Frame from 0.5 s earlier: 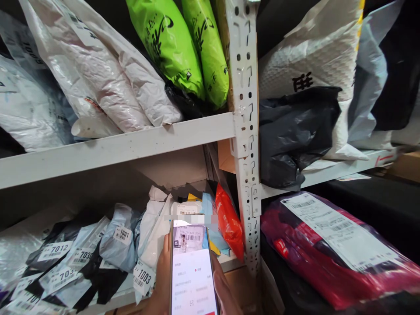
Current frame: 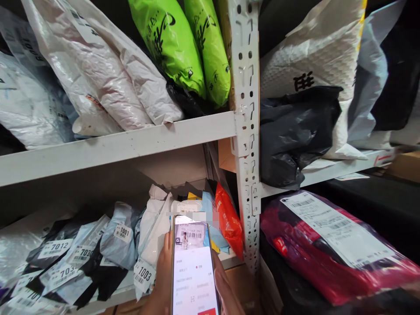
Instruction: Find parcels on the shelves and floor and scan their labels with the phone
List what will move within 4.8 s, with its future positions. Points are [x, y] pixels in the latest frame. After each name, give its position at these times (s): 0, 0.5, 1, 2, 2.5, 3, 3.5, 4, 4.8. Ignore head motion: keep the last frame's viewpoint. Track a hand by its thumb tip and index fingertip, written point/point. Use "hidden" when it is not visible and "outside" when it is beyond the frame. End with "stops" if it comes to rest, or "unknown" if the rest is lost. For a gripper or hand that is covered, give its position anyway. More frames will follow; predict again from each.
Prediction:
smartphone: [194, 270] [200, 275] [221, 270] [226, 277] [250, 267] [258, 266] [248, 265] [249, 263] [226, 245]
black parcel with white label: hidden [182, 213] [184, 216] [185, 219] [184, 221] [177, 229] stops
yellow parcel: [193, 196] [193, 196] [193, 196] [193, 196] [193, 196] [189, 208] [189, 209] [190, 209] [192, 212]
right hand: [215, 264]/[198, 244] [214, 297]/[201, 251] [233, 276]/[223, 243] outside/[239, 250] [263, 300]/[254, 240] [271, 291]/[265, 240] [254, 299]/[255, 240] [262, 292]/[254, 237] [238, 247]/[232, 221]

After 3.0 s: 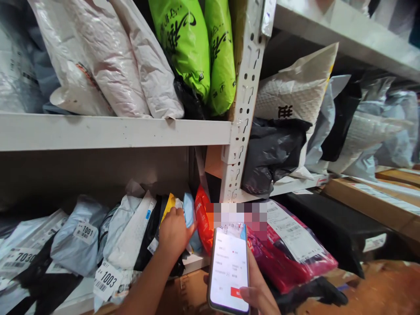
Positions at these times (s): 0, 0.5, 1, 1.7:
smartphone: [230, 265] [221, 265] [222, 263] [203, 246]
light blue parcel: [189, 213] [189, 213] [191, 215] [196, 202]
left hand: [192, 220]/[182, 214] [181, 216]/[183, 225] [180, 221]/[182, 230] [183, 225]/[188, 219]
right hand: [240, 287]/[236, 241] [225, 296]/[228, 241] [232, 289]/[228, 239] [215, 248]/[209, 224]

